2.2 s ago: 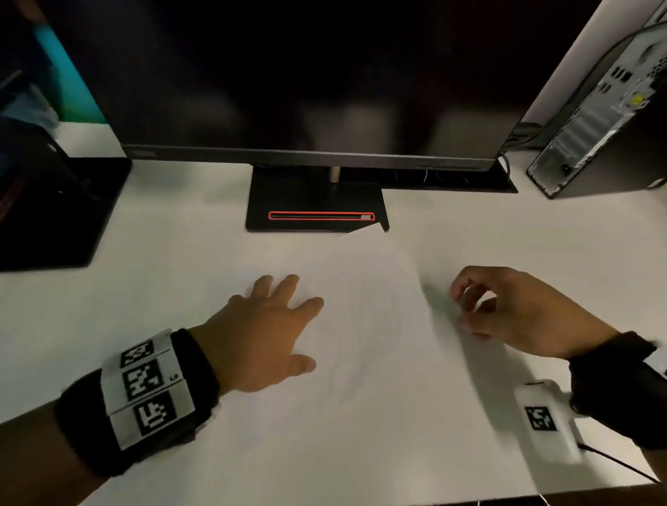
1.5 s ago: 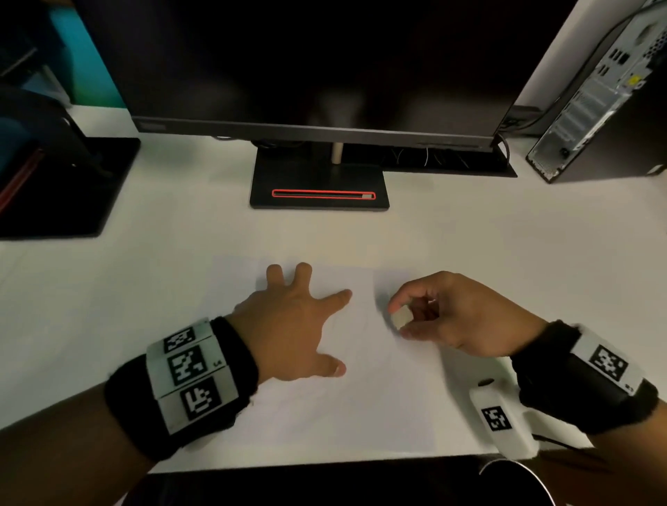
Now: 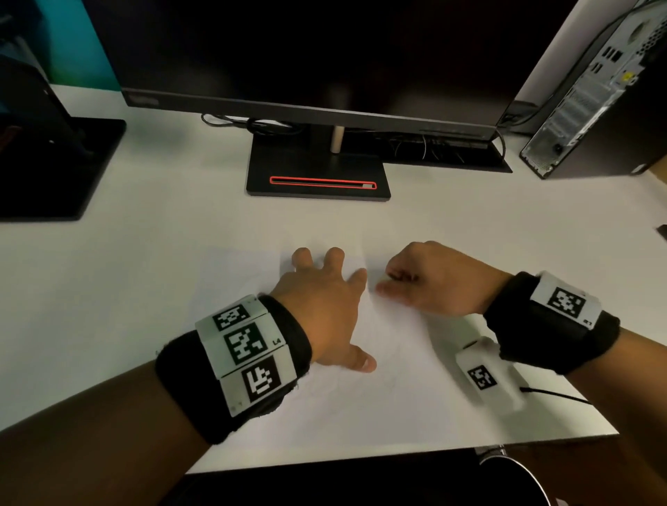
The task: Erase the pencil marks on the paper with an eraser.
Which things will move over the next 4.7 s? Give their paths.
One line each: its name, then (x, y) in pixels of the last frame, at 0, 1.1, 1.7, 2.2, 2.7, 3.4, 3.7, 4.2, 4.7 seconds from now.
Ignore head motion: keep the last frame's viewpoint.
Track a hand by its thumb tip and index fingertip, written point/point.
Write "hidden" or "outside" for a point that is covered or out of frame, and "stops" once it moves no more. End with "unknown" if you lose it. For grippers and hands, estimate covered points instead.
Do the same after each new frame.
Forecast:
small white eraser: hidden hidden hidden hidden hidden hidden hidden (395, 320) (390, 344)
left hand: (371, 363)/(359, 271) (372, 361)/(360, 270) (370, 362)/(359, 271) (372, 359)/(377, 278) (374, 393)/(379, 282) (375, 392)/(377, 282) stops
right hand: (380, 279)/(418, 287) (384, 289)/(429, 298) (395, 288)/(434, 302) (392, 297)/(434, 309) (388, 301)/(430, 314) (394, 300)/(437, 313) (395, 305)/(439, 315) (391, 315)/(437, 323) (388, 340)/(434, 346)

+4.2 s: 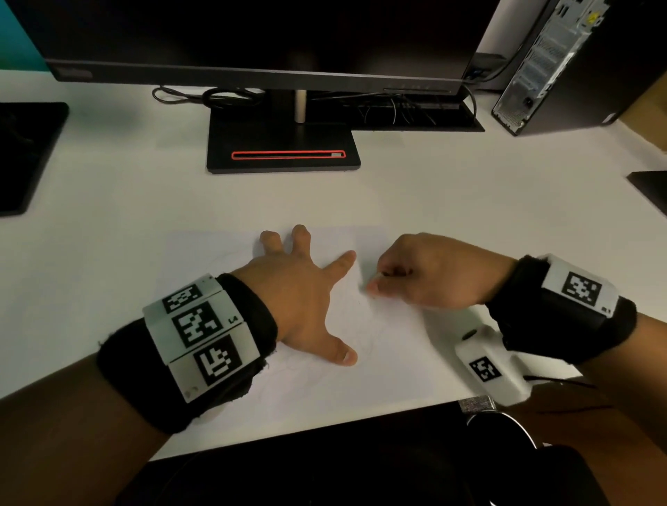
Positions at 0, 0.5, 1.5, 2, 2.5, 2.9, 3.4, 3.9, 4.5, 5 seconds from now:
small white eraser: (370, 287) (366, 311) (382, 306) (384, 305) (379, 309) (367, 332) (367, 302) (359, 314) (355, 288) (347, 291)
left hand: (354, 357)/(352, 249) (356, 356)/(352, 248) (357, 355)/(350, 246) (356, 355)/(350, 247) (356, 362)/(352, 268) (342, 386)/(346, 276) (343, 384)/(346, 275) (342, 386)/(343, 279) (342, 386)/(329, 252) (342, 386)/(319, 251)
right hand: (365, 283)/(411, 286) (363, 308)/(409, 309) (376, 310)/(419, 315) (376, 309)/(420, 314) (372, 311)/(417, 312) (359, 337)/(400, 336) (358, 307)/(402, 306) (351, 315)/(393, 314) (347, 290)/(392, 290) (343, 288)/(388, 289)

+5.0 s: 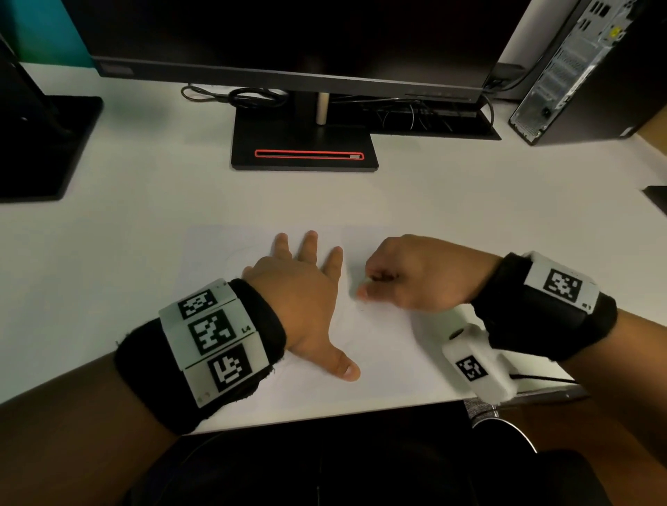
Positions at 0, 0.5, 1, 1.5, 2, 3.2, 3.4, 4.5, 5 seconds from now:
small white eraser: (363, 287) hidden hidden hidden hidden (365, 272) (365, 282) (359, 310) (354, 334)
left hand: (355, 378)/(336, 248) (355, 377)/(336, 249) (355, 379)/(336, 249) (355, 379)/(336, 248) (355, 378)/(336, 248) (356, 376)/(336, 247) (357, 377)/(336, 248) (360, 374)/(362, 259) (357, 378)/(363, 259)
right hand: (358, 284)/(402, 287) (355, 267)/(398, 270) (357, 251)/(400, 254) (359, 237)/(398, 245) (349, 247)/(390, 251) (358, 274)/(401, 277) (357, 282)/(402, 283) (351, 313)/(389, 318) (347, 334)/(391, 336)

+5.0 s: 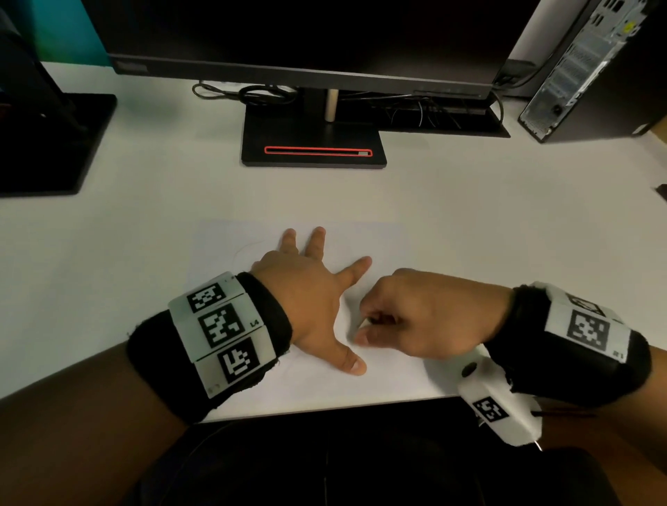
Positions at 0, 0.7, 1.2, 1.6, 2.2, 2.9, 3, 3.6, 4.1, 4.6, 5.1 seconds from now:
small white eraser: (362, 328) (379, 302) (380, 337) (392, 317) (417, 267) (369, 307) (425, 257) (453, 214) (409, 209) (414, 292) (378, 306)
left hand: (365, 371)/(371, 254) (358, 386)/(369, 252) (361, 383)/(367, 250) (362, 383)/(366, 248) (353, 378)/(359, 244) (305, 388)/(328, 241) (306, 388)/(325, 242) (305, 390)/(319, 247) (303, 390)/(321, 247) (304, 391)/(321, 249) (308, 395)/(316, 252)
right hand: (355, 328)/(398, 331) (371, 306)/(412, 311) (372, 337)/(415, 341) (384, 321)/(427, 325) (407, 270)/(434, 294) (368, 305)/(348, 329) (424, 254)/(413, 269) (451, 216)/(449, 229) (406, 216)/(404, 232) (414, 284)/(403, 307) (376, 307)/(402, 327)

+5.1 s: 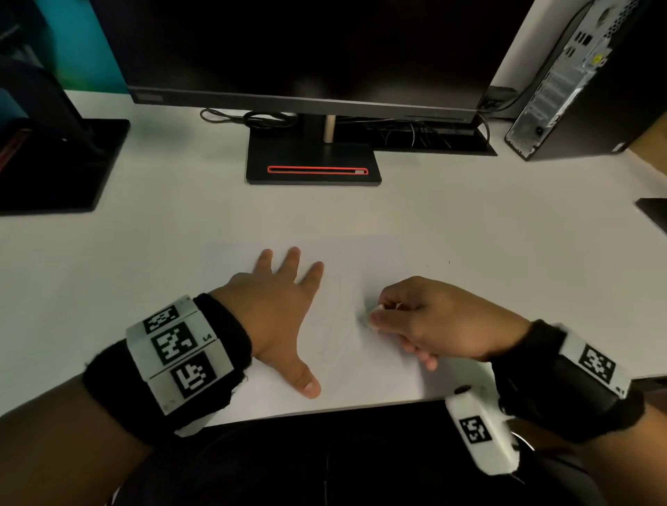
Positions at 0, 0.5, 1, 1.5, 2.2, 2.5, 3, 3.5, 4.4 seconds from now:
small white eraser: (375, 313) (378, 343) (382, 338) (376, 332) (371, 333) (372, 318) (363, 323) (356, 319) (361, 292)
right hand: (373, 313)/(397, 332) (376, 344)/(412, 356) (378, 341)/(414, 354) (373, 335)/(406, 348) (368, 332)/(401, 346) (369, 320)/(404, 334) (360, 320)/(395, 334) (354, 316)/(389, 328) (361, 291)/(397, 300)

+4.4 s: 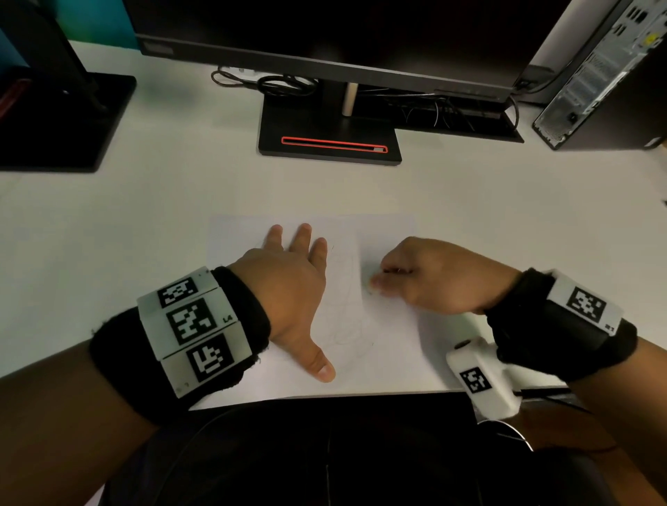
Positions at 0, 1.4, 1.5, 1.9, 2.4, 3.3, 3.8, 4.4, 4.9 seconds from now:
small white eraser: (375, 276) hidden hidden hidden hidden hidden hidden (395, 239) (427, 254)
right hand: (375, 275)/(414, 287) (366, 240)/(395, 256) (375, 228)/(402, 246) (363, 235)/(394, 251) (367, 223)/(395, 239) (351, 230)/(383, 242) (373, 239)/(403, 254) (390, 237)/(404, 263) (421, 256)/(405, 268)

